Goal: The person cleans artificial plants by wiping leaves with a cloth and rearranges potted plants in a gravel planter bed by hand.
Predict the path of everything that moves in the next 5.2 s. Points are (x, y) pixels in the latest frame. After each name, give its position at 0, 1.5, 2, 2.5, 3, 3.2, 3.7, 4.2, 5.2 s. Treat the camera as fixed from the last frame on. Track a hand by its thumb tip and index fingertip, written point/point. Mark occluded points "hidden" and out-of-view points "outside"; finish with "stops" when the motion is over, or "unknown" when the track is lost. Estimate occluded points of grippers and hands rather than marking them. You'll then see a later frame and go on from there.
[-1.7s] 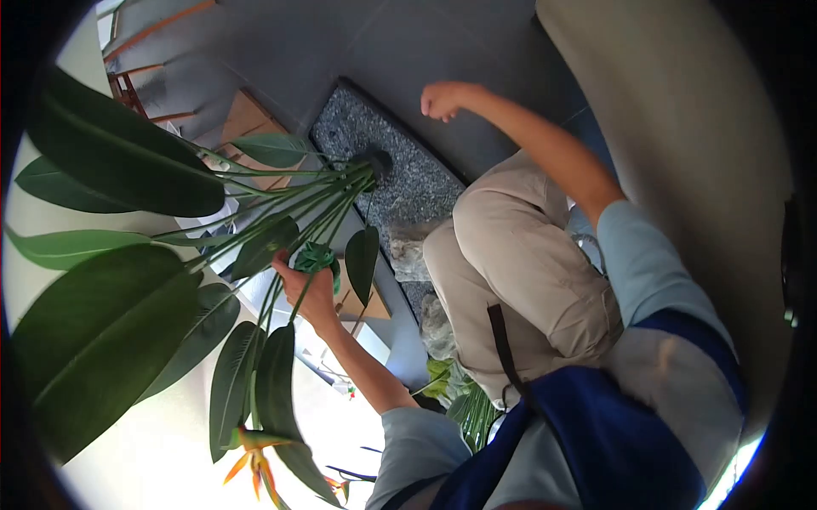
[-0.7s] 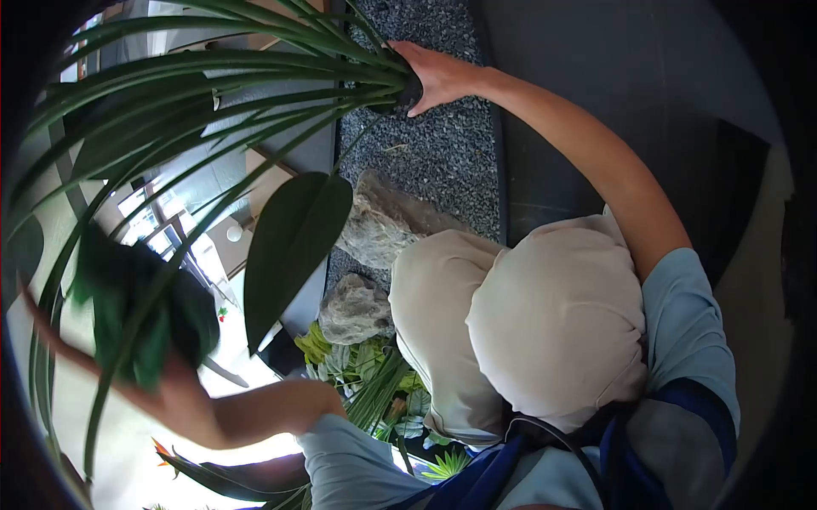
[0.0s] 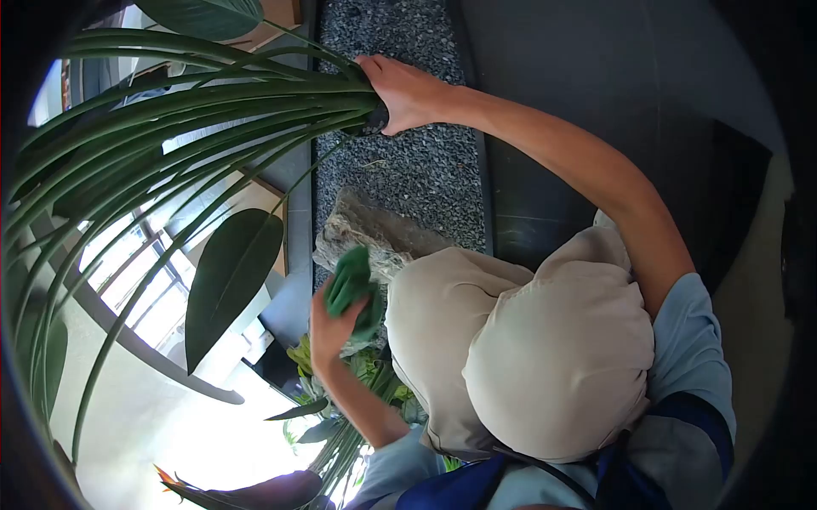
green cloth: (352, 288) (377, 141) (376, 140) (380, 143) (395, 162) (393, 160) (388, 159) (385, 160) (381, 165)
potted artificial bird-of-paradise plant: (281, 102) (227, 117) (263, 103) (311, 103) (302, 106) (290, 110) (296, 107) (281, 111) (307, 112)
left hand: (368, 297)/(352, 275) (396, 133)/(337, 111) (404, 129)/(324, 102) (407, 120)/(341, 106) (406, 117)/(346, 110) (407, 120)/(346, 114) (397, 126)/(349, 120) (396, 123)/(344, 113) (393, 128)/(342, 117)
right hand: (388, 125)/(359, 61) (384, 124)/(357, 56) (410, 116)/(381, 53) (408, 65)/(362, 43) (398, 95)/(368, 58) (401, 93)/(366, 57) (381, 24)/(387, 4) (374, 16)/(368, 12) (425, 179)/(426, 183)

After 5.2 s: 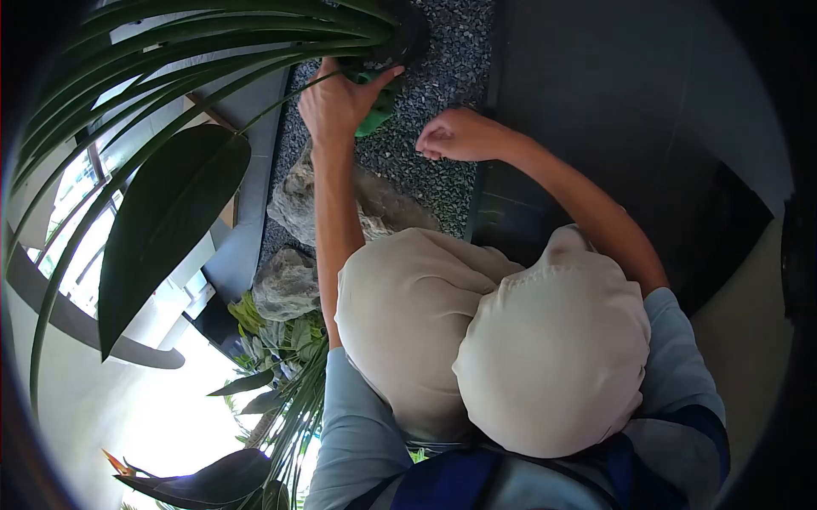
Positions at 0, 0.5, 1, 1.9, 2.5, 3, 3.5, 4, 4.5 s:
green cloth: (377, 112) (363, 113) (371, 121) (585, 106) (502, 92) (594, 119) (604, 115) stops
left hand: (401, 72)/(341, 49) (382, 76)/(341, 52) (371, 81)/(307, 69) (451, 128)/(393, 96) (395, 77)/(340, 69) (315, 60)/(308, 50) (305, 47)/(302, 32) (305, 33)/(321, 14) (330, 65)/(341, 47)
right hand: (422, 138)/(421, 143) (406, 90)/(407, 89) (464, 31)/(447, 7) (592, 108)/(585, 79) (502, 47)/(492, 43) (591, 106)/(606, 88) outside outside outside

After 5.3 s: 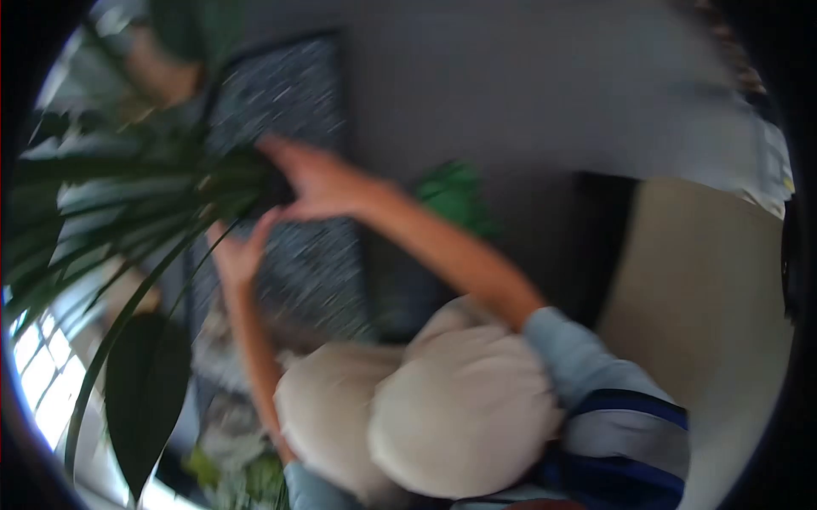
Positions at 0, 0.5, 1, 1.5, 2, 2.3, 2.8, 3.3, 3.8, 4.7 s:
potted artificial bird-of-paradise plant: (166, 198) (167, 195) (171, 198) (147, 181) (59, 176) (167, 202) stops
left hand: (275, 213)/(245, 187) (249, 201)/(227, 193) (244, 203)/(238, 192) (261, 190)/(237, 177) (269, 207)/(224, 184) (269, 253)/(205, 211) (201, 213)/(191, 204) (198, 198)/(212, 180) (198, 174)/(209, 154) (298, 223)/(312, 221)
right hand: (276, 222)/(265, 143) (269, 224)/(260, 142) (262, 215)/(263, 155) (277, 207)/(254, 133) (289, 209)/(269, 128) (309, 144)/(286, 108) (262, 111)/(260, 100) (260, 115)/(245, 128) (258, 113)/(245, 125) (301, 205)/(312, 205)

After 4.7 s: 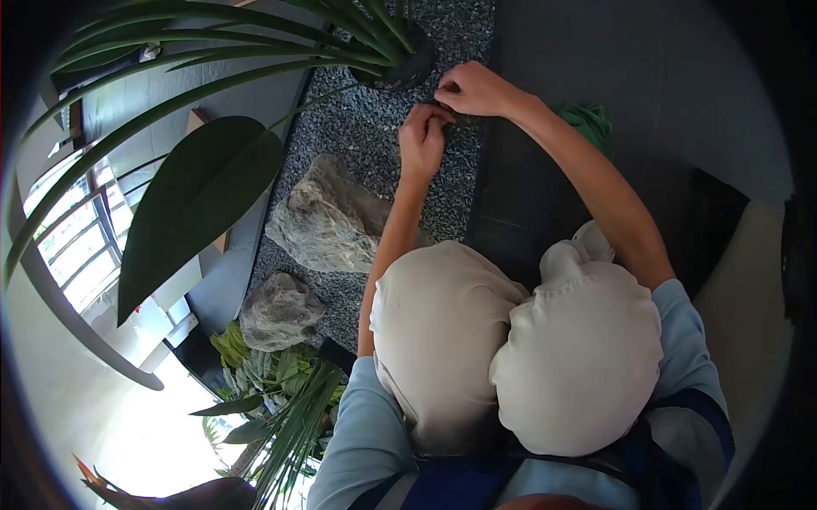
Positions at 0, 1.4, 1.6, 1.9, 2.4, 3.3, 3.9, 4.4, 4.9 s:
left hand: (431, 113)/(446, 117) (446, 337)/(438, 305) (441, 381)/(463, 324) outside unknown

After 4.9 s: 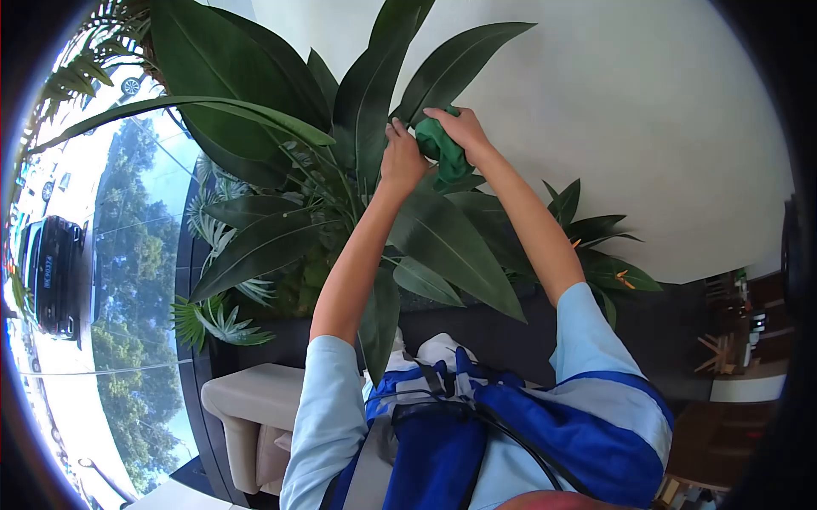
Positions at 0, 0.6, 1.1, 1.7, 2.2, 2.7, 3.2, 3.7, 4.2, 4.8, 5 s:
green cloth: (442, 147) (443, 155) (432, 158) (518, 115) (574, 269) (635, 222) (606, 289) (610, 274) (627, 299) (592, 334) (588, 356)
large dark green artificial leaf: (453, 66) (467, 77) (456, 67) (542, 16) (551, 107) (646, 161) (635, 220) (639, 207) (623, 294) (541, 403) (539, 427)
left hand: (424, 147)/(395, 121) (413, 132)/(412, 133) (415, 133)/(412, 135) (431, 136)/(414, 121) (507, 131)/(541, 122) (609, 200)/(637, 190) (617, 225)/(647, 220) (611, 224)/(628, 206) (611, 242)/(612, 188) (518, 276)/(551, 249) (487, 298)/(549, 254)
right hand: (423, 113)/(432, 123) (428, 130)/(434, 129) (419, 120)/(435, 137) (527, 49)/(521, 64) (561, 214)/(562, 198) (637, 210)/(656, 201) (607, 274)/(625, 263) (609, 265)/(625, 258) (621, 290)/(638, 278) (577, 339)/(591, 294) (580, 337)/(564, 295)

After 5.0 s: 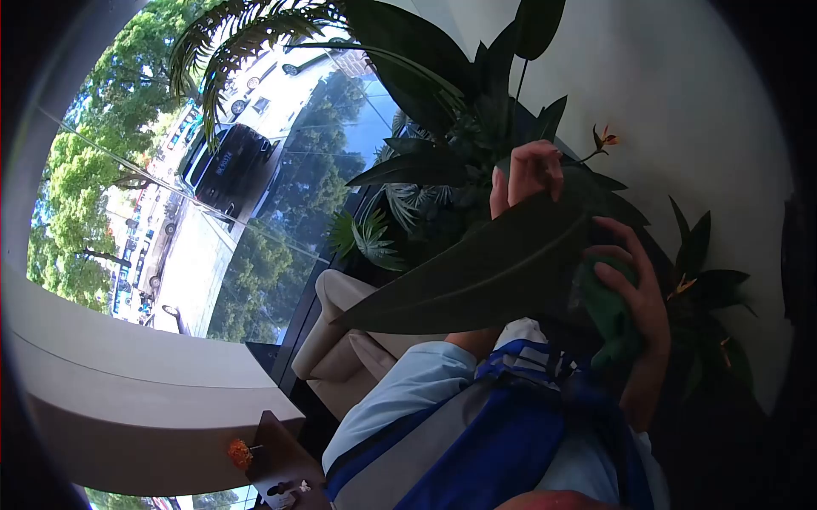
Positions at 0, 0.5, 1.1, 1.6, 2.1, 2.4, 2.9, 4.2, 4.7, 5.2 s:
green cloth: (610, 312) (659, 283) (558, 195) (553, 254) (600, 215) (638, 219) (631, 251) (634, 235) (675, 193) (652, 207)
large dark green artificial leaf: (485, 274) (575, 273) (541, 237) (548, 214) (585, 225) (607, 236) (626, 222) (644, 180) (652, 202) (638, 162)
left hand: (496, 167)/(556, 152) (582, 216)/(607, 165) (523, 200)/(567, 196) (500, 191)/(573, 140) (511, 203)/(597, 174) (534, 208)/(608, 180) (553, 263)/(622, 228) (583, 121)/(672, 119) (640, 97)/(695, 101) (620, 96)/(658, 84)
right hand: (600, 273)/(597, 226) (667, 230)/(657, 210) (551, 200)/(564, 167) (549, 249)/(546, 224) (585, 235)/(584, 206) (624, 232)/(628, 201) (618, 248)/(632, 222) (623, 240)/(634, 211) (668, 194)/(675, 159) (645, 195)/(657, 170)

